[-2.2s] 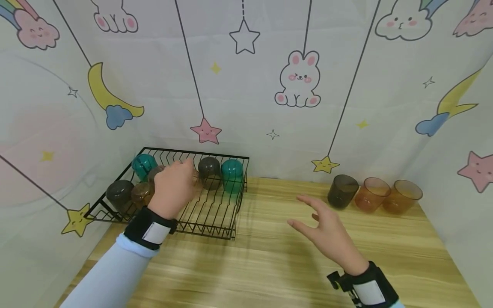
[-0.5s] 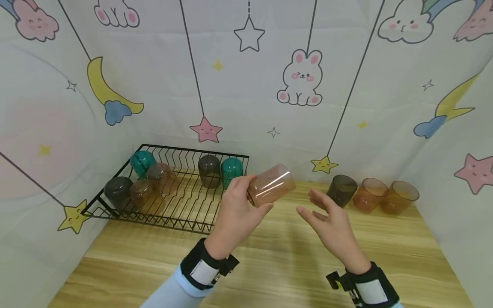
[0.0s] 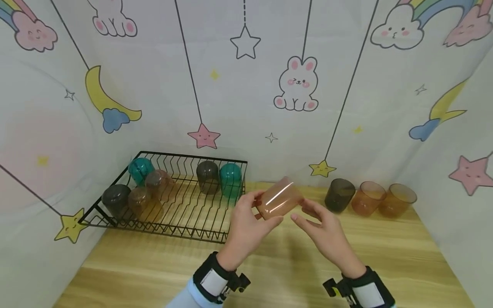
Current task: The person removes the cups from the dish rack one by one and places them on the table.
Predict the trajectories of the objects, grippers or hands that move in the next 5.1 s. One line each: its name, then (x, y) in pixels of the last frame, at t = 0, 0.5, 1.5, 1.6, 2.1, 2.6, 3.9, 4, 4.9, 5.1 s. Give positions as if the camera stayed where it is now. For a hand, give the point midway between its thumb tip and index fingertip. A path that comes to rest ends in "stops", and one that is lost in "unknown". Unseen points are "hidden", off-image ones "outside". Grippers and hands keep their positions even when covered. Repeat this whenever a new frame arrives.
translucent pink cup: (279, 198) (281, 200) (285, 204) (286, 204) (288, 204) (285, 203) (308, 190) stops
left hand: (269, 203) (273, 207) (278, 211) (279, 211) (280, 211) (278, 210) (272, 216) stops
right hand: (292, 206) (292, 205) (289, 200) (289, 200) (288, 200) (286, 198) (306, 186) stops

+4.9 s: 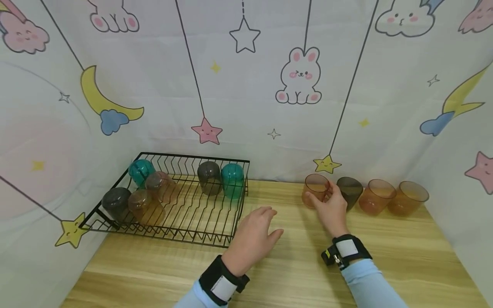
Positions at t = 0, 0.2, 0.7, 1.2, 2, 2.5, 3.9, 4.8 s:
translucent amber cup: (144, 206) (144, 206) (144, 206) hidden hidden hidden (210, 192) (269, 197)
left hand: (275, 220) (272, 217) (219, 186) (172, 185) (159, 191) (155, 200) (208, 190) (258, 200)
right hand: (313, 186) (314, 185) (319, 185) (301, 208) (290, 223) (290, 222) (296, 209) (297, 208)

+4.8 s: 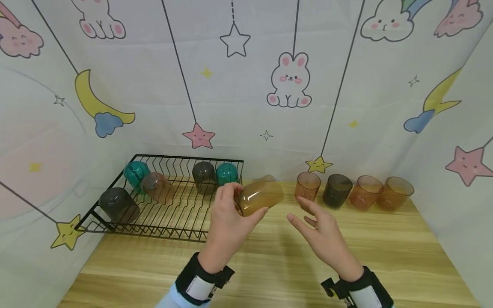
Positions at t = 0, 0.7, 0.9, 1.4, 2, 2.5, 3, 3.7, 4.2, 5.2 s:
translucent amber cup: (260, 195) (273, 199) (274, 200) (274, 201) (277, 204) (280, 207) (278, 208) (278, 197) (278, 189) (280, 185)
left hand: (251, 199) (267, 201) (269, 202) (269, 203) (273, 207) (278, 211) (276, 215) (264, 211) (264, 216) (264, 220)
right hand: (288, 205) (284, 205) (284, 204) (286, 200) (282, 199) (281, 199) (278, 202) (276, 192) (275, 184) (276, 180)

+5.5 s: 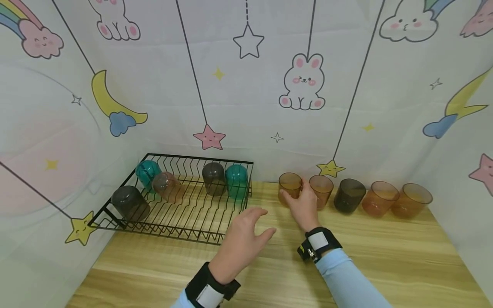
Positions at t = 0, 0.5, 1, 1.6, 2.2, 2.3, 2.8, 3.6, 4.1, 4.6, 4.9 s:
translucent dark gray cup: (130, 204) (130, 204) (130, 204) (137, 198) (137, 199) (139, 201) (154, 205) (197, 207) (227, 200) (260, 208) (270, 210)
left hand: (267, 219) (217, 196) (158, 186) (144, 193) (141, 195) (140, 195) (150, 198) (186, 198) (215, 193) (251, 206) (260, 209)
right hand: (287, 183) (296, 187) (302, 213) (296, 223) (292, 225) (292, 225) (292, 224) (290, 222) (289, 221) (288, 218) (287, 216)

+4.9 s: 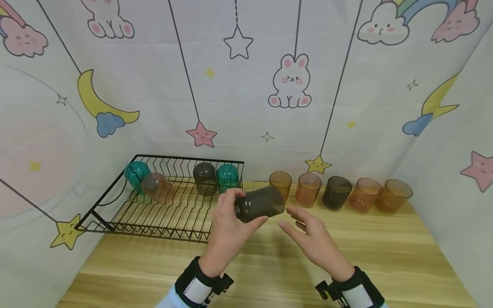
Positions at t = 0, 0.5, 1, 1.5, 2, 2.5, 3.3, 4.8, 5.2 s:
translucent dark gray cup: (260, 204) (267, 204) (271, 205) (271, 207) (271, 210) (270, 210) (302, 204) (405, 215) (404, 217)
left hand: (252, 206) (259, 204) (263, 207) (267, 212) (266, 214) (266, 214) (266, 215) (263, 220) (264, 220)
right hand: (278, 213) (275, 212) (278, 204) (274, 199) (270, 201) (269, 202) (302, 197) (404, 208) (403, 211)

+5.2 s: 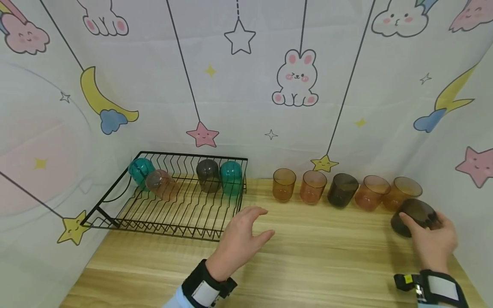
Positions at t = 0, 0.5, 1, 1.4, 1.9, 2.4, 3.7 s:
left hand: (267, 220) (257, 211) (219, 178) (206, 164) (214, 167) (217, 174) (197, 176)
right hand: (413, 211) (417, 212) (403, 194) (338, 194) (276, 218) (267, 223) (271, 220)

